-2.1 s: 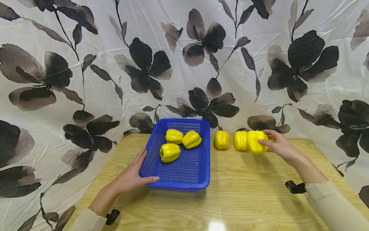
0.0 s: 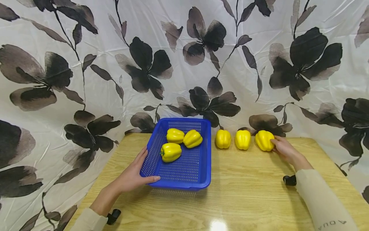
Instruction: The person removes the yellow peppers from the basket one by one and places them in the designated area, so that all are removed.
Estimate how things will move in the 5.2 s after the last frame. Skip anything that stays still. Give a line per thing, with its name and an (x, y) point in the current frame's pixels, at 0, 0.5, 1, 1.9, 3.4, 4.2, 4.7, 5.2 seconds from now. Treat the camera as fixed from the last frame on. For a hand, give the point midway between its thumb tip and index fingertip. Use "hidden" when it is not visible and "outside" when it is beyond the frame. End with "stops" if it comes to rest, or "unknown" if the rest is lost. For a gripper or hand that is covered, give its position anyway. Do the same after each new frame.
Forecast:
yellow bell pepper: (171, 152) (171, 152) (171, 152) (171, 152) (171, 152) (168, 153) (167, 145) (176, 143)
right hand: (265, 137) (268, 138) (266, 139) (216, 139) (163, 145) (162, 148) (165, 139) (174, 141)

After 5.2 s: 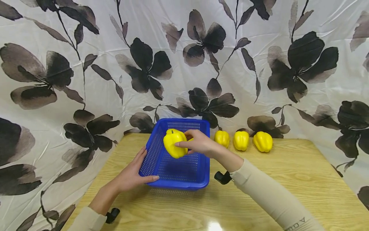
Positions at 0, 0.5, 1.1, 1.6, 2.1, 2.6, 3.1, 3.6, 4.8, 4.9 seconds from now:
yellow bell pepper: (175, 143) (195, 147) (210, 151) (221, 157) (225, 161) (224, 162) (225, 162) (226, 161) (222, 160) (222, 160)
right hand: (173, 141) (192, 143) (208, 145) (218, 152) (221, 157) (220, 160) (222, 160) (224, 160) (214, 142) (210, 140)

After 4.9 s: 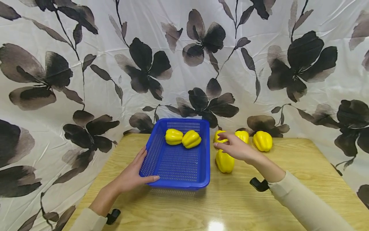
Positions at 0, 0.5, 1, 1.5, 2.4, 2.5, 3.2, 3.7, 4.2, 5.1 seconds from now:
yellow bell pepper: (191, 139) (191, 139) (191, 139) (191, 139) (186, 141) (186, 141) (181, 137) (183, 139) (194, 142) (218, 144)
right hand: (210, 139) (190, 132) (183, 131) (182, 136) (181, 136) (181, 136) (177, 134) (178, 136) (189, 138) (212, 140)

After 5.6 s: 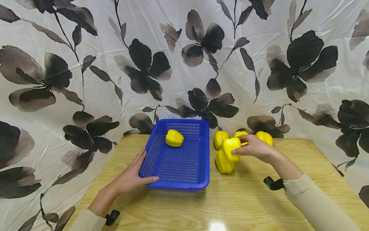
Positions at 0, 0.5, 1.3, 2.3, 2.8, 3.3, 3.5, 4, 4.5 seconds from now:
yellow bell pepper: (232, 149) (243, 154) (246, 161) stops
right hand: (227, 144) (238, 149) (243, 157) (248, 155) (239, 149) (220, 141) (209, 139) (179, 133) (167, 132)

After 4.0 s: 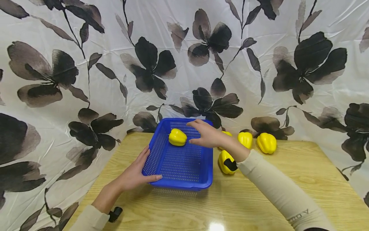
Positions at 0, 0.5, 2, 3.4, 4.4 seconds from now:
yellow bell pepper: (178, 137) (177, 137) (175, 127) (250, 139) (277, 163)
right hand: (182, 133) (170, 131) (173, 122) (247, 135) (272, 157)

